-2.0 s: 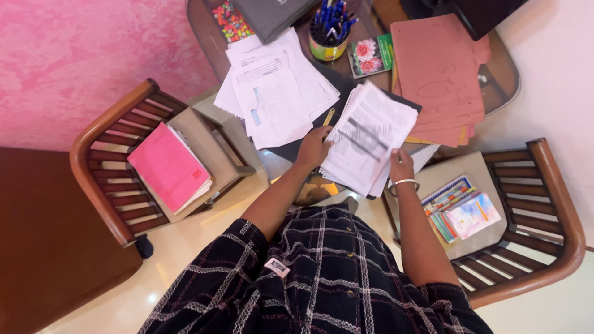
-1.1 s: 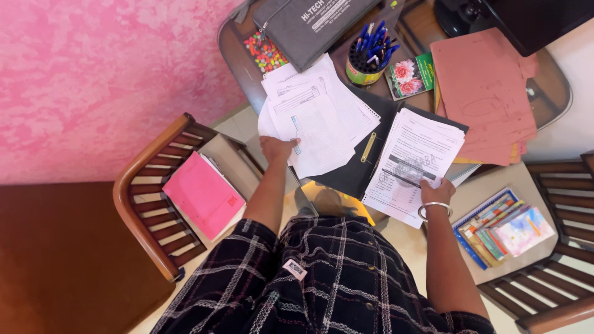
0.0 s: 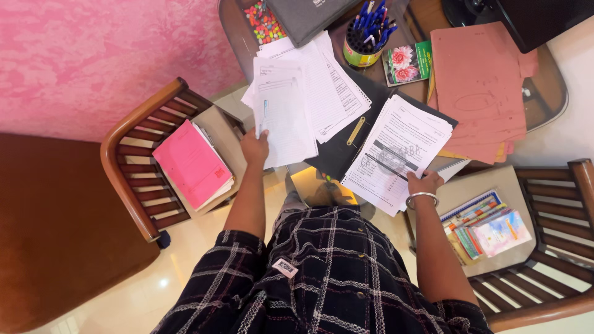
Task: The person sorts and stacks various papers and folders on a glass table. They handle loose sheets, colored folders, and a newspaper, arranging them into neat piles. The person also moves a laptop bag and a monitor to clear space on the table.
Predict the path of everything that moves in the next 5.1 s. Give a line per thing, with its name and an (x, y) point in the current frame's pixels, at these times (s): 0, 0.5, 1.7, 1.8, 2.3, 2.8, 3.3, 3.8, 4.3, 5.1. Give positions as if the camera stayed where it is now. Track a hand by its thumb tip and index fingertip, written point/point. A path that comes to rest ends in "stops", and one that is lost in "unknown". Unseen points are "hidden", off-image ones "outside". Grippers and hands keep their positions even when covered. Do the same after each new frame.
lined sheet with blue highlights: (284, 119) (359, 143) (341, 131) (361, 138) (341, 123) (385, 139) (405, 156) stops
printed sheet with round seal: (320, 93) (406, 95) (407, 153) (421, 144) hidden hidden hidden hidden hidden hidden
printed form with round seal: hidden (382, 93) (332, 84) (367, 84) (401, 146) (431, 142) hidden hidden hidden hidden
left hand: (267, 131)/(261, 130) (331, 139)/(332, 131) (320, 132)/(322, 129) (334, 134)/(337, 126) (317, 119)/(314, 116) (355, 132)/(351, 124) (290, 110)/(266, 107) (296, 106)/(261, 106) (264, 95)/(262, 103) (283, 96)/(287, 90)
right hand: (408, 172)/(426, 172) (400, 144)/(395, 139) (423, 156)/(450, 152) (409, 149)/(411, 142) (423, 157)/(424, 156) (418, 156)/(419, 151) (422, 169)/(433, 170) (415, 169)/(433, 171) (416, 170)/(429, 170) (389, 141)/(394, 134)

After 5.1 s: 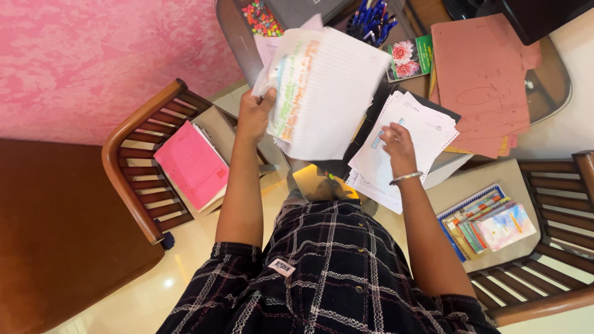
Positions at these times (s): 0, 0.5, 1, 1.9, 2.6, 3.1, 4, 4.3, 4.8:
blank lined notebook sheet: (336, 97) (384, 129) (402, 146) hidden hidden hidden hidden hidden hidden
sheet with colourful handwriting: (292, 93) (318, 99) (321, 97) (388, 157) hidden hidden hidden hidden hidden
lined sheet with torn edge: hidden (307, 151) (313, 153) (336, 100) (384, 141) (402, 150) (397, 157) stops
printed sheet with diagonal watermark: hidden (299, 74) (299, 74) (299, 74) (299, 74) (286, 73) (286, 78) (291, 79) (291, 86)
left hand: (275, 89)/(280, 83) (288, 102)/(287, 101) (289, 101)/(289, 98) (326, 107)/(321, 102) (337, 113)/(340, 115) (283, 103)/(261, 95) (290, 104)/(273, 98) (295, 107)/(284, 106) (285, 112)/(283, 106)
right hand: (388, 134)/(393, 126) (413, 136)/(417, 132) (428, 155)/(436, 158) (419, 156)/(435, 155) (405, 151)/(406, 152) (412, 168)/(435, 163) (410, 170)/(426, 169) (410, 172)/(424, 172) (413, 173)/(426, 173)

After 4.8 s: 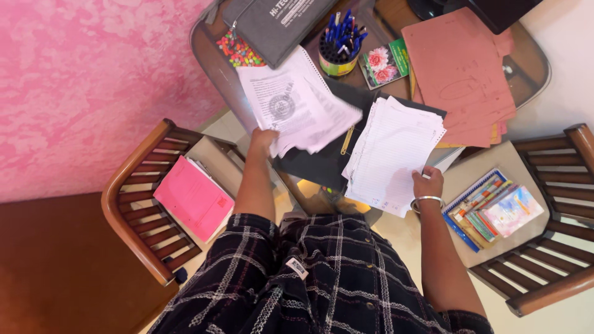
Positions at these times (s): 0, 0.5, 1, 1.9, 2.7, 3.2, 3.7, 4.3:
printed sheet with diagonal watermark: (281, 105) (284, 113) (293, 85) (410, 151) hidden hidden hidden hidden
blank sheet with round seal: hidden (310, 132) (310, 144) (303, 115) (407, 133) (412, 126) (412, 126) hidden
dense text sheet with round seal: hidden hidden hidden hidden (295, 108) (289, 85) (384, 121) (400, 149)
left hand: (278, 132)/(275, 127) (267, 132)/(260, 125) (263, 110)/(263, 107) (283, 137)/(275, 133) (284, 133)/(258, 126) (263, 123)/(262, 119) (311, 136)/(310, 135) (285, 148)/(282, 145)
right hand: (414, 169)/(426, 167) (414, 168)/(426, 165) (407, 158)/(416, 151) (416, 166)/(435, 156) (424, 149)/(425, 152) (418, 153)/(443, 146) (396, 136)/(398, 132) (410, 167)/(436, 152)

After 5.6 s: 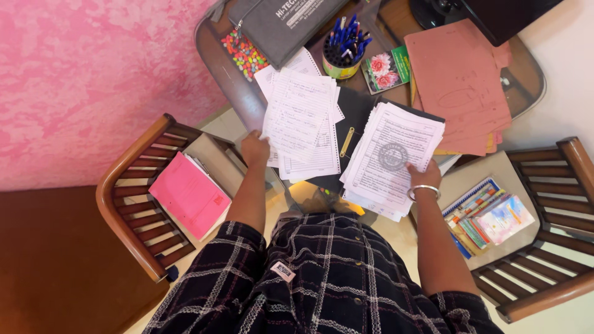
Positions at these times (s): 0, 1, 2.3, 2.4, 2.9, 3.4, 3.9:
sheet with faint handwriting: (297, 116) (392, 152) hidden hidden hidden hidden hidden
printed table sheet with round seal: (314, 162) (300, 130) (404, 152) (410, 159) (401, 159) (401, 159) hidden
cream page with blue box: hidden hidden (333, 105) (335, 107) (328, 110) (394, 147) (411, 158)
printed sheet with round seal: hidden hidden (287, 107) (287, 107) (287, 107) (287, 107) (303, 125)
left hand: (267, 137)/(259, 131) (294, 157)/(269, 145) (307, 126)/(292, 114) (312, 122)/(289, 115) (300, 104)/(300, 99) (335, 119)/(326, 103) (281, 147)/(273, 143)
right hand: (407, 164)/(418, 160) (412, 163)/(414, 161) (421, 162)/(424, 159) (426, 174)/(433, 171) (415, 173)/(440, 167) (409, 149)/(413, 147) (422, 165)/(446, 158)

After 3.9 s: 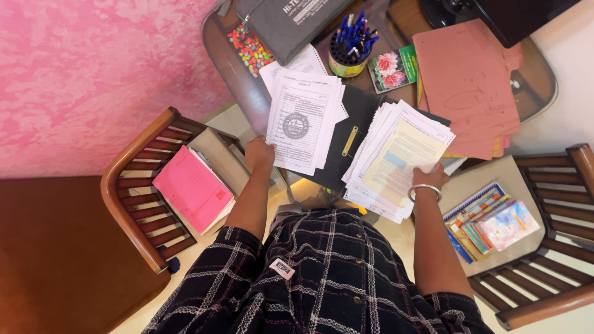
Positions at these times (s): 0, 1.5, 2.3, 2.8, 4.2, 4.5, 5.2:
printed sheet with round seal: (297, 125) (384, 128) (392, 152) (406, 152) (406, 152) hidden hidden
perforated text sheet with round seal: hidden (303, 108) (301, 119) (307, 108) (381, 164) (384, 144) hidden
perforated text sheet with round seal: hidden hidden hidden (337, 118) (364, 120) (312, 104) (397, 134)
left hand: (274, 146)/(266, 142) (333, 149)/(334, 147) (281, 147)/(259, 138) (266, 129)/(267, 129) (309, 139)/(312, 141) (280, 139)/(283, 141) (312, 134)/(310, 137)
right hand: (415, 168)/(440, 162) (416, 147)/(412, 146) (407, 165)/(442, 160) (394, 150)/(401, 145) (398, 145)/(396, 147) (408, 158)/(409, 163) (409, 159)/(409, 164)

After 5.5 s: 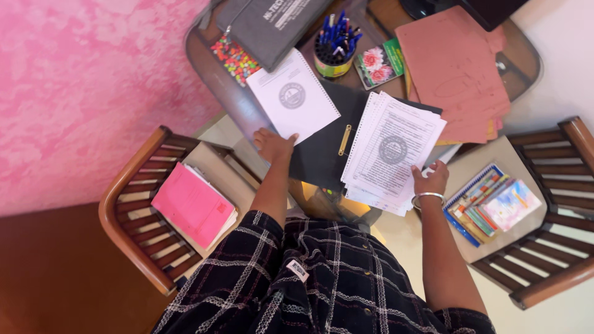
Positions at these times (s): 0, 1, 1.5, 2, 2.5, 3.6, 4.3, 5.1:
title sheet with round seal: (292, 96) (345, 124) (430, 161) (453, 168) (439, 163) (424, 158) hidden hidden
white file folder with black inside: (343, 140) (343, 140) (343, 140) (343, 140) (343, 140) (376, 139) (382, 136) (326, 122)
left hand: (297, 137)/(259, 131) (317, 159)/(320, 155) (352, 175)/(352, 165) (377, 214)/(371, 156) (372, 204)/(368, 165) (363, 207)/(367, 187) (354, 172)/(345, 156) (314, 155)/(307, 150)
right hand: (414, 169)/(437, 163) (407, 173)/(414, 174) (417, 171)/(413, 176) (387, 219)/(425, 174) (394, 215)/(422, 175) (421, 169)/(410, 166) (406, 171)/(413, 157) (369, 160)/(375, 142)

